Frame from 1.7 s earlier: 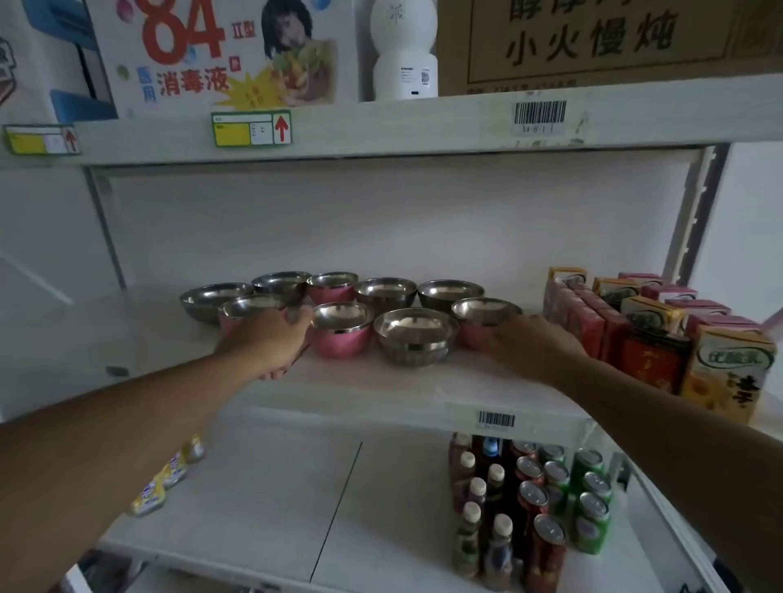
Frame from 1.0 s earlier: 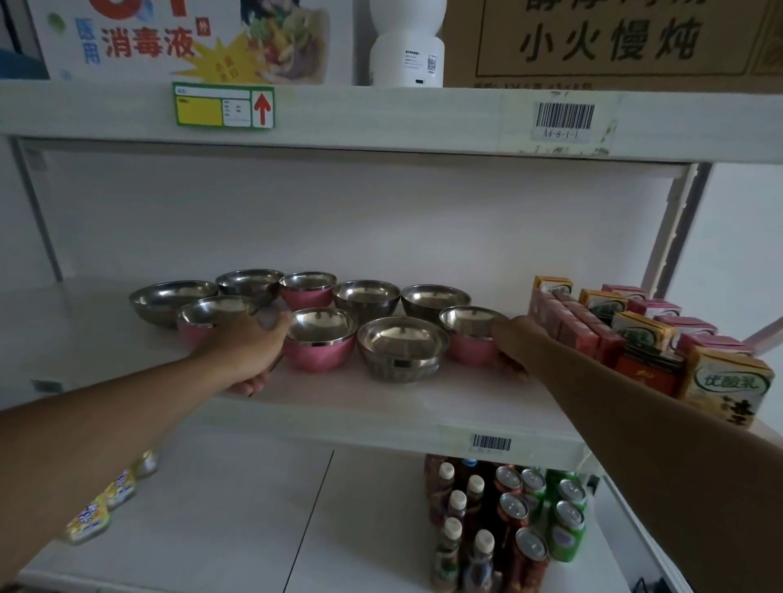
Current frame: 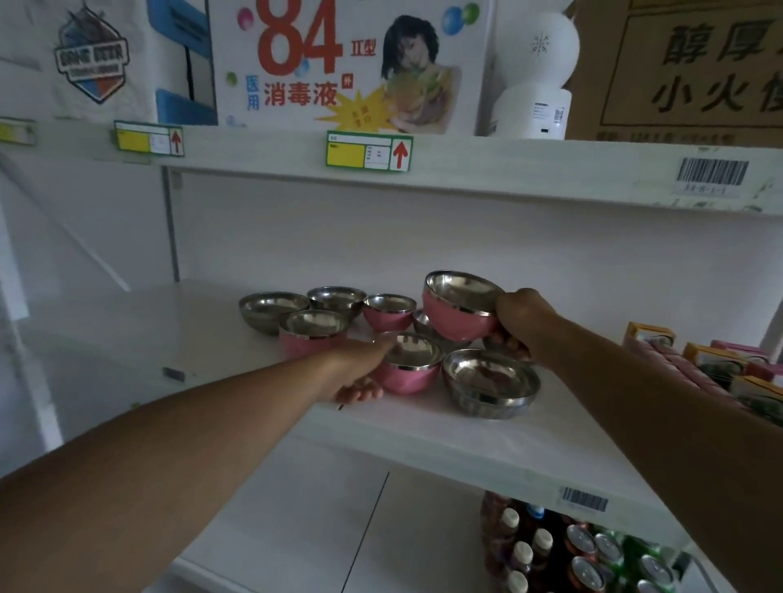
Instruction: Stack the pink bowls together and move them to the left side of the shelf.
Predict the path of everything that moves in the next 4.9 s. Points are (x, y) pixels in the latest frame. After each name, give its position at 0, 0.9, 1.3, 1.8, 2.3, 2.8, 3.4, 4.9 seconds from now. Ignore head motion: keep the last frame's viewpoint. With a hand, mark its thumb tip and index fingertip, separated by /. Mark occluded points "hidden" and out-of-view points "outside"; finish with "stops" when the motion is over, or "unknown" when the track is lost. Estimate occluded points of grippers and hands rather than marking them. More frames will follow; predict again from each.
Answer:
pink bowl with steel rim: (462, 306) (393, 300) (381, 347) stops
pink bowl with steel rim: (407, 363) (378, 371) (379, 383) stops
pink bowl with steel rim: (313, 333) (313, 333) (313, 333) (313, 333) (313, 333) (313, 333) (313, 333) (306, 282)
pink bowl with steel rim: (389, 312) (389, 312) (389, 312) (389, 312) (389, 312) (389, 312) (389, 312) (393, 279)
left hand: (391, 338)/(381, 375) (349, 357)/(348, 392) (312, 329)/(312, 369) (273, 312)/(256, 360) (283, 313)/(254, 340) (283, 307)/(271, 316) (301, 302)/(272, 311) (267, 279)/(278, 297)
right hand: (501, 311)/(490, 334) (436, 305)/(425, 324) (419, 337)/(416, 355) (419, 307)/(422, 337) (436, 325)/(441, 330) (435, 312)/(438, 326) (405, 306)/(406, 316) (414, 284)/(418, 288)

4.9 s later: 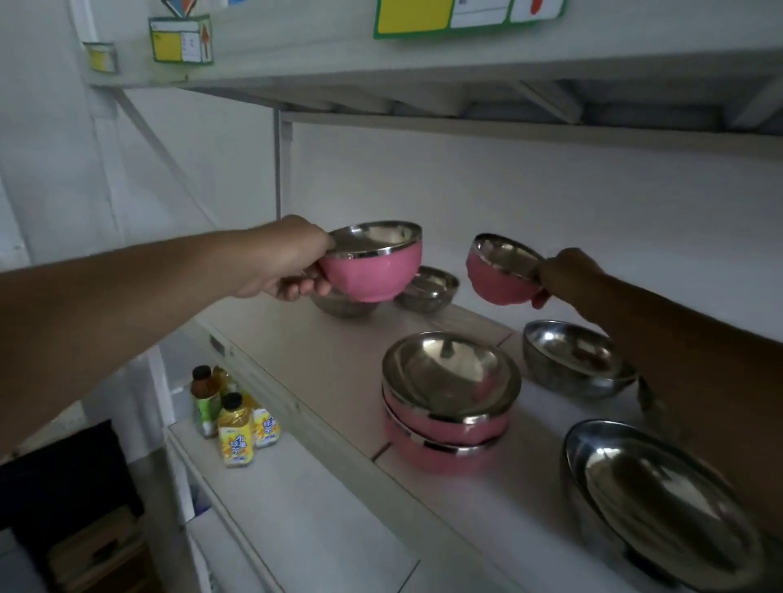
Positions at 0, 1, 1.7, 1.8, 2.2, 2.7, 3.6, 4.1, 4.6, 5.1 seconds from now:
pink bowl with steel rim: (450, 389) (450, 389) (450, 389) (450, 389) (443, 405) (394, 357) (188, 300) (214, 265) (226, 258) (235, 249)
pink bowl with steel rim: (445, 446) (445, 446) (445, 446) (445, 446) (437, 441) (386, 394) (186, 335) (212, 294) (223, 279) (232, 273)
pink bowl with steel rim: (371, 260) (459, 347) (459, 359) (459, 359) (454, 364) (405, 319) (199, 268) (219, 243) (232, 238) (234, 228)
pink bowl with steel rim: (505, 270) (588, 280) (471, 313) (472, 313) (468, 317) (419, 268) (208, 228) (224, 214) (237, 213) (237, 206)
left hand: (324, 250)/(334, 276) (412, 306)/(435, 312) (348, 342)/(355, 358) (366, 400)/(379, 349) (425, 456)/(460, 398) (380, 400)/(402, 346) (146, 337)/(176, 296) (182, 294)/(204, 262) (195, 277)/(213, 253) (175, 282)/(183, 261)
right hand: (536, 284)/(541, 289) (673, 300)/(648, 320) (546, 281)/(530, 345) (554, 326)/(545, 352) (447, 494)/(453, 409) (390, 432)/(395, 360) (153, 352)/(184, 312) (210, 297)/(215, 281) (221, 285)/(223, 271) (227, 278)/(261, 276)

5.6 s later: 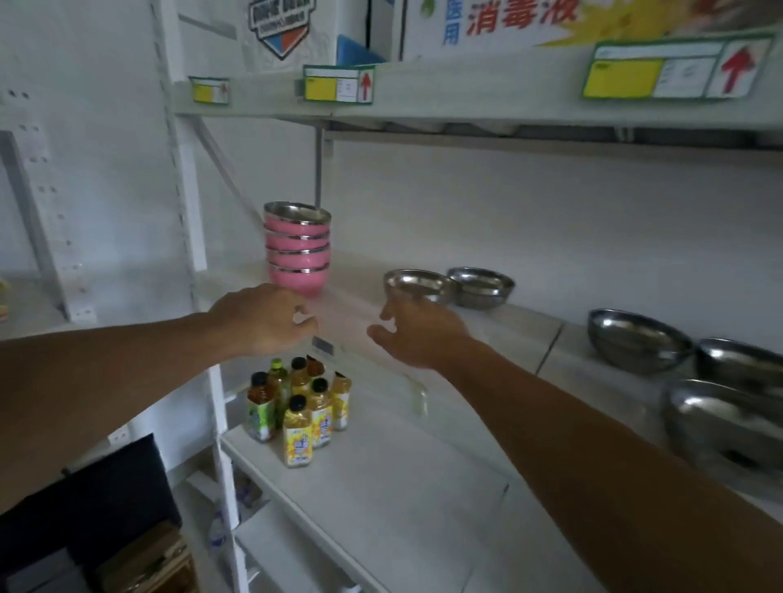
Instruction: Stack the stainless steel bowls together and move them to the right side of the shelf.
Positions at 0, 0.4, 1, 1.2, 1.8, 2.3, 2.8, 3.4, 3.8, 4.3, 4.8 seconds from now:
stainless steel bowl: (728, 438) (728, 438) (728, 438) (728, 438) (740, 433) (694, 412) (654, 407) (764, 467) (747, 484) stops
stainless steel bowl: (743, 367) (743, 367) (743, 367) (743, 367) (743, 367) (743, 367) (767, 365) outside outside (752, 432) (739, 436)
left hand: (322, 319)/(309, 314) (457, 352)/(429, 362) (660, 420)/(620, 423) (714, 391)/(616, 416) (666, 392)/(657, 417) (660, 375)/(615, 389) (605, 375)/(590, 392) (709, 405)/(669, 446) (654, 350)/(628, 391) (642, 374)/(604, 407) (627, 402)/(604, 410)
right hand: (368, 326)/(382, 315) (495, 365)/(510, 356) outside outside outside outside outside outside outside outside outside

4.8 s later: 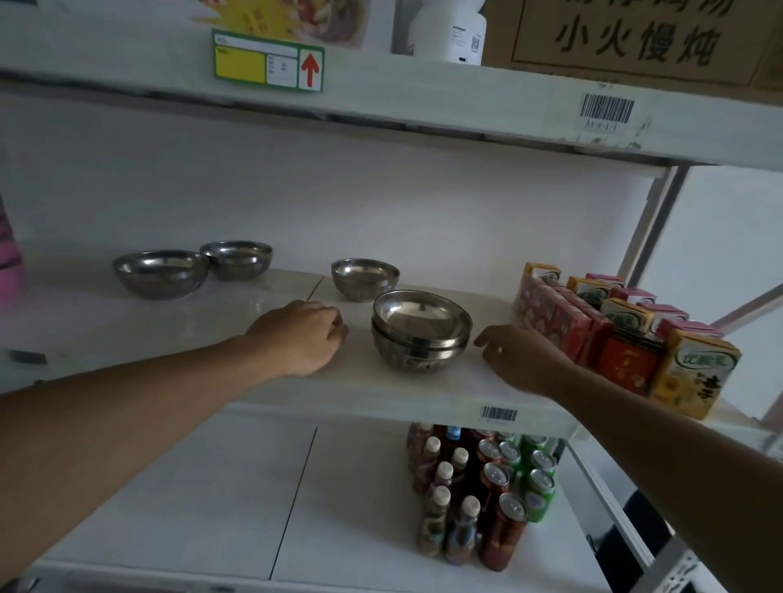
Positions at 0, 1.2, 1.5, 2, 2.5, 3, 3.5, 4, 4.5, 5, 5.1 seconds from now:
stainless steel bowl: (365, 278) (365, 278) (365, 278) (365, 278) (364, 278) (334, 241) (260, 273) (244, 297) (251, 290) (260, 280) (260, 283)
stainless steel bowl: (161, 273) (161, 273) (161, 273) (161, 273) (161, 273) (161, 273) (161, 273) (161, 273) (167, 274) (179, 281) (180, 278)
left hand: (342, 322)/(335, 334) (307, 341)/(289, 352) (298, 341)/(284, 361) (294, 305)/(277, 327) (293, 298)/(276, 316) (242, 292)/(230, 317) (131, 304)/(104, 333) (97, 287)/(71, 327) (139, 255)/(131, 290) (129, 283)/(137, 299) (132, 278)/(139, 296)
right hand: (490, 342)/(477, 342) (490, 320)/(479, 327) (485, 314)/(475, 325) (434, 269)/(428, 279) (392, 275)/(395, 292) (371, 242)/(365, 251) (304, 271)/(296, 288) (287, 291)/(278, 314) (288, 282)/(281, 306) (300, 280)/(289, 303) (300, 281)/(292, 307)

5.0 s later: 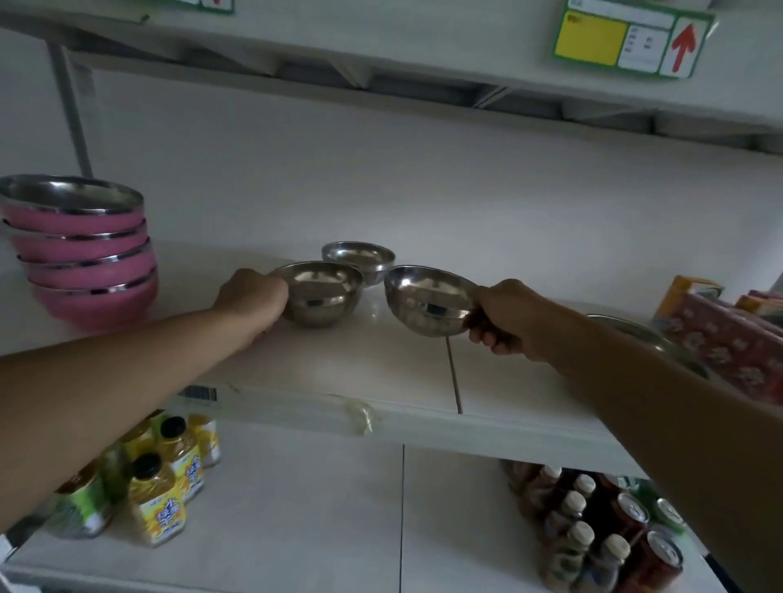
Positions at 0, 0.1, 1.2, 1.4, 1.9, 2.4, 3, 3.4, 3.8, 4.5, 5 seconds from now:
stainless steel bowl: (432, 300) (437, 304) (682, 314) (719, 321) (648, 343) (648, 354) stops
stainless steel bowl: (317, 292) (324, 290) (441, 277) (457, 281) (572, 267) (669, 306) (635, 321) stops
left hand: (268, 295)/(273, 312) (276, 291)/(280, 310) (373, 279)/(385, 298) (388, 282)/(402, 302) (509, 269)/(532, 288) (611, 304)/(644, 325) (593, 287)/(554, 314) (548, 419)/(502, 440) (466, 459)/(398, 433) (309, 355)/(279, 343) (313, 282)/(292, 285)
right hand: (472, 300)/(462, 327) (477, 301)/(468, 331) (724, 305)/(717, 354) (764, 308)/(756, 356) (681, 325)/(694, 362) (725, 335)/(709, 372) (731, 390)/(722, 406) (692, 454)/(658, 449) (556, 457)/(518, 416) (414, 328)/(408, 325) (394, 251)/(403, 266)

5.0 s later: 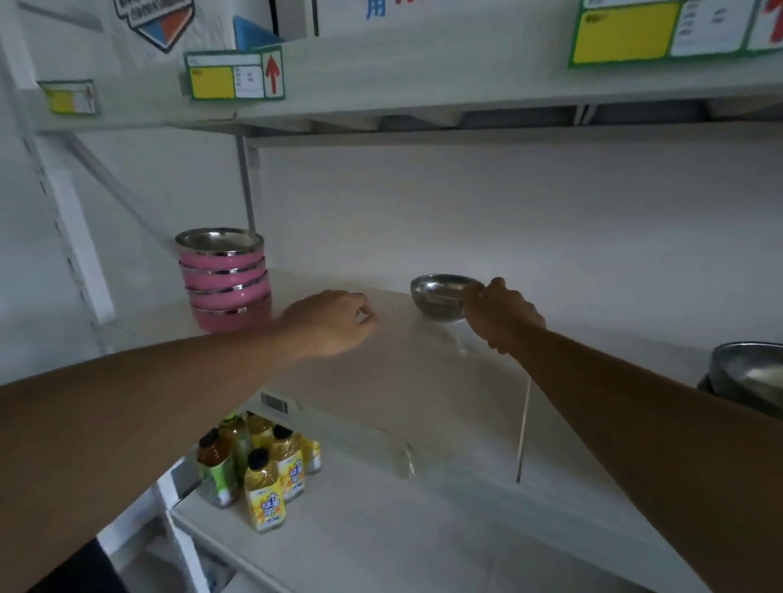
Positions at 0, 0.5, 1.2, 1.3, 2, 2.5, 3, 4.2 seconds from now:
stainless steel bowl: (444, 297) (440, 295) (462, 316) (474, 327) (553, 493) outside outside outside
left hand: (383, 314)/(370, 315) (383, 306)/(377, 305) (388, 311)/(378, 312) (392, 319)/(380, 326) (374, 467)/(355, 472) (509, 567)/(480, 539) outside/(577, 525) (745, 589)/(660, 518)
right hand: (474, 285)/(487, 301) (468, 306)/(463, 310) (512, 326)/(493, 333) (527, 337)/(505, 340) (656, 480)/(616, 518) outside outside outside

